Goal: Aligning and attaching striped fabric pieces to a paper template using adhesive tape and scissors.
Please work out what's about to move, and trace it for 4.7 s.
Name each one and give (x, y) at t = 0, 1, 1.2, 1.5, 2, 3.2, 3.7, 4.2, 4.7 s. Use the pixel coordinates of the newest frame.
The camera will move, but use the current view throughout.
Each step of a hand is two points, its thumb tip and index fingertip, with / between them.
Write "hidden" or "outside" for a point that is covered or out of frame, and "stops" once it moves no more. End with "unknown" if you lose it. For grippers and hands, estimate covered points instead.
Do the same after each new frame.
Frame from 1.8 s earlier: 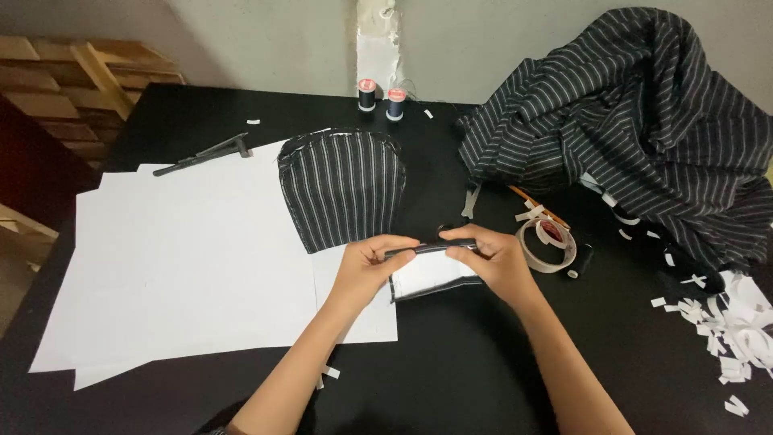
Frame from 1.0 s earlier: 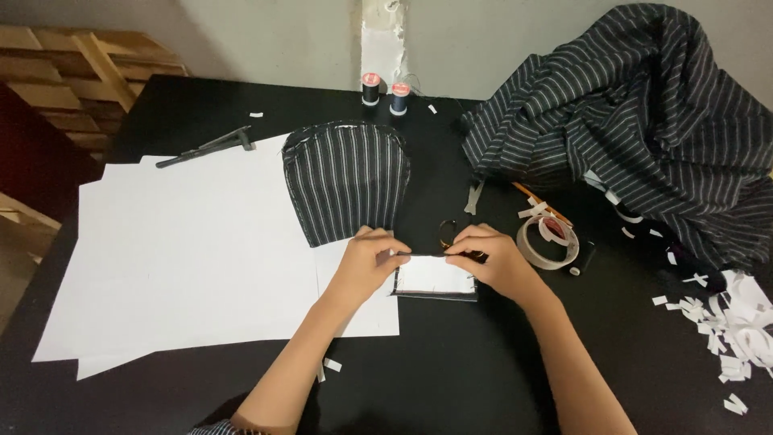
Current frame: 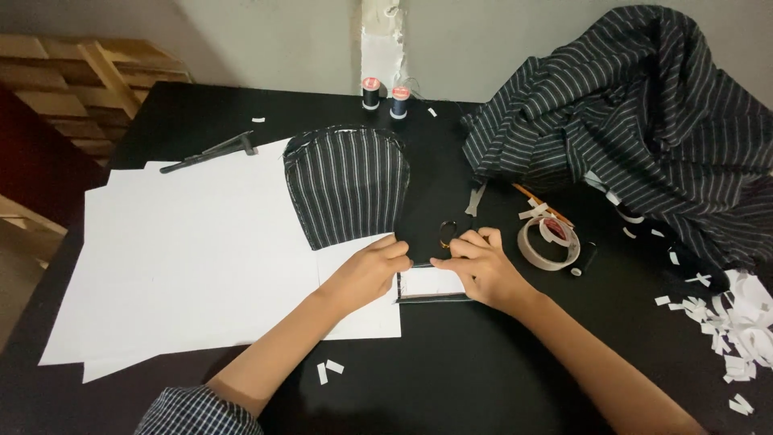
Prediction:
small striped fabric piece with white paper backing: (431, 283) (431, 284) (452, 288) (461, 286) (457, 286) (423, 282) (422, 291) (421, 288) (422, 278)
left hand: (392, 266)/(402, 276) (401, 269)/(401, 277) (441, 290)/(449, 264) (450, 295)/(451, 266) (450, 294)/(449, 268) (419, 261)/(417, 249) (423, 263)/(420, 251) (414, 264)/(416, 249) (413, 263)/(418, 255)
right hand: (448, 260)/(436, 269) (443, 270)/(434, 269) (447, 268)/(444, 272) (465, 267)/(461, 273) (469, 269)/(456, 273) (427, 248)/(426, 232) (429, 250)/(421, 242) stops

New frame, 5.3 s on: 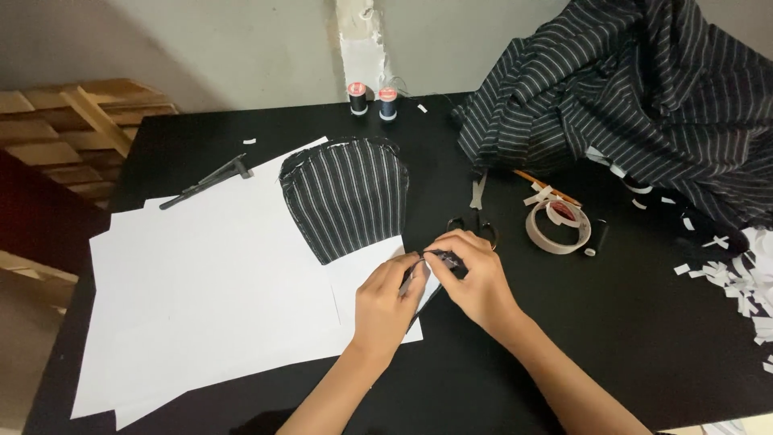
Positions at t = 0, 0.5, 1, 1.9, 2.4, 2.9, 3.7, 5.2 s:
left hand: (418, 266)/(417, 259) (413, 268)/(413, 257) (421, 271)/(419, 253) (403, 255)/(403, 236) (415, 262)/(414, 246) (419, 260)/(417, 246) (407, 261)/(409, 254) (426, 272)/(422, 239)
right hand: (429, 257)/(428, 255) (431, 254)/(423, 259) (436, 251)/(431, 254) (440, 254)/(434, 242) (425, 262)/(430, 254) (427, 259)/(424, 258) (419, 267)/(414, 259) (447, 248)/(437, 244)

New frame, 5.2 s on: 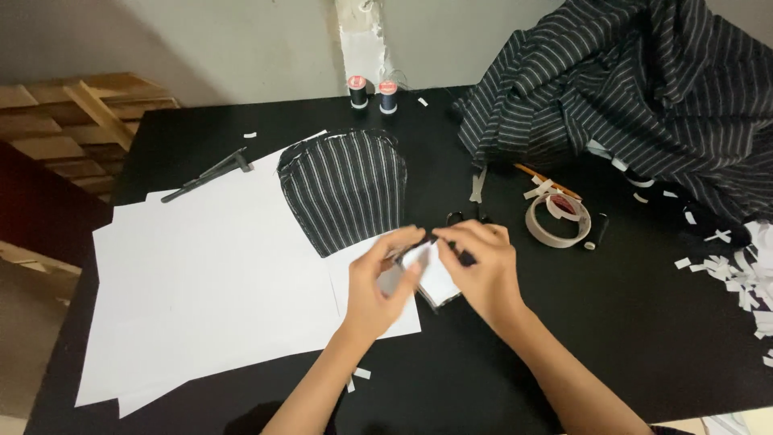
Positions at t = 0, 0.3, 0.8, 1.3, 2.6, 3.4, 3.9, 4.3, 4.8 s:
small striped fabric piece with white paper backing: (432, 273) (449, 278) (425, 251) (433, 203) (430, 223) stops
rounded striped fabric pouch: (343, 190) (343, 190) (343, 190) (342, 191) (365, 202) (364, 200) (365, 199) (366, 193) (368, 176)
left hand: (424, 263)/(420, 231) (416, 258)/(421, 242) (388, 244)/(387, 223) (311, 203)/(272, 179) (318, 209)/(306, 177) (323, 212)/(307, 179) (316, 212)/(308, 181) (314, 207)/(313, 182) (306, 209)/(306, 178)
right hand: (445, 240)/(435, 235) (449, 243)/(449, 237) (403, 290)/(424, 215) (428, 238)/(431, 176) (426, 246)/(420, 193) (425, 250)/(423, 195) (422, 253)/(420, 200) (423, 250)/(418, 202) (422, 244)/(419, 202)

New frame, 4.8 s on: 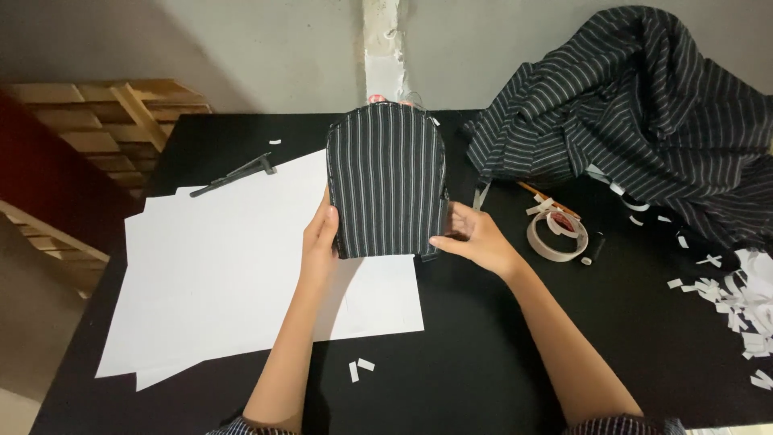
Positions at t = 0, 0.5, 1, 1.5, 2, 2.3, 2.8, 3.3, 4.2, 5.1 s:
small striped fabric piece with white paper backing: (440, 227) (473, 187) (442, 208) (436, 204) (434, 221) (440, 222) (434, 221) (450, 200) (442, 205) (424, 223)
rounded striped fabric pouch: (385, 181) (343, 174) (350, 177) (358, 177) (370, 183) (381, 187) (379, 193) (395, 164) (387, 169) (370, 198)
left hand: (332, 204)/(331, 179) (293, 202)/(314, 186) (306, 207)/(308, 190) (312, 215)/(308, 186) (322, 216)/(322, 185) (335, 210)/(331, 179) (355, 221)/(327, 181) (292, 203)/(280, 183) (307, 206)/(291, 185) (329, 201)/(319, 184)
right hand: (430, 246)/(429, 209) (468, 198)/(457, 177) (434, 224)/(433, 198) (425, 236)/(430, 195) (421, 252)/(423, 199) (421, 253)/(429, 201) (418, 256)/(430, 207) (428, 230)/(459, 189) (416, 239)/(446, 197) (407, 264)/(421, 217)

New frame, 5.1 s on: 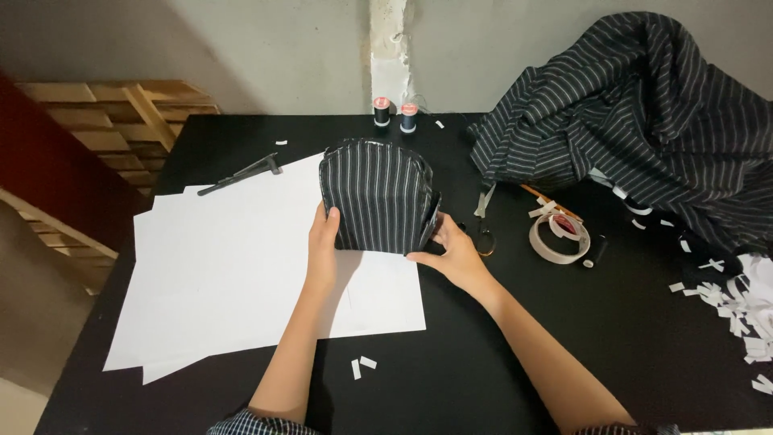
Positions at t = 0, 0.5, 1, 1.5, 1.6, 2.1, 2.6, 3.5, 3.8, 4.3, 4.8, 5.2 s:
small striped fabric piece with white paper backing: (429, 222) (454, 200) (443, 205) (421, 228) (414, 221) (404, 215) (412, 210) (417, 205) (447, 244) stops
rounded striped fabric pouch: (376, 197) (352, 183) (346, 201) stops
left hand: (336, 198)/(327, 182) (315, 205)/(305, 184) (403, 253)/(394, 223) (422, 259)/(420, 256) (414, 251)/(411, 252) (410, 251)/(408, 250) (422, 261)/(416, 246) (403, 245)/(409, 243) (435, 272)/(432, 269) (440, 273)/(432, 274) stops
right hand: (411, 262)/(426, 216) (435, 230)/(438, 202) (455, 216)/(427, 228) (447, 224)/(433, 236) (480, 210)/(440, 196) (452, 228)/(436, 229) (440, 225)/(443, 230) (441, 233)/(439, 237) (468, 270)/(471, 267) (471, 280)/(477, 280) (466, 272)/(473, 269) (466, 271)/(470, 269)

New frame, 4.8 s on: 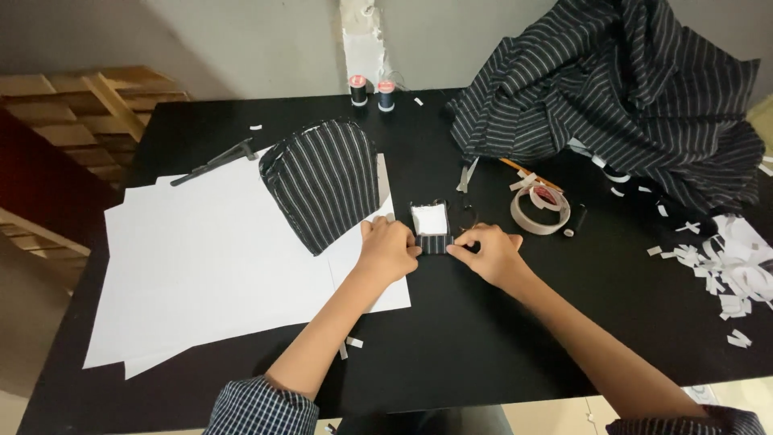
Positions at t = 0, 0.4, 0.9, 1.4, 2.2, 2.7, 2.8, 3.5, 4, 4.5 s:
small striped fabric piece with white paper backing: (430, 227) (428, 226) (429, 221) (417, 185) (419, 186) (420, 192) (420, 192) (427, 199) (425, 201) (409, 205)
left hand: (416, 252)/(411, 252) (417, 254)/(409, 253) (422, 246)/(408, 240) (400, 213)/(399, 208) (409, 220)/(402, 213) (409, 224)/(395, 217) (410, 225)/(399, 218) (422, 233)/(422, 237) (419, 232)/(422, 231) (407, 226)/(409, 227)
right hand: (447, 249)/(454, 245) (447, 249)/(452, 246) (446, 241)/(457, 246) (432, 219)/(437, 222) (439, 215)/(448, 205) (440, 219)/(455, 200) (441, 220)/(455, 201) (426, 232)/(425, 228) (436, 229)/(433, 232) (436, 220)/(430, 211)

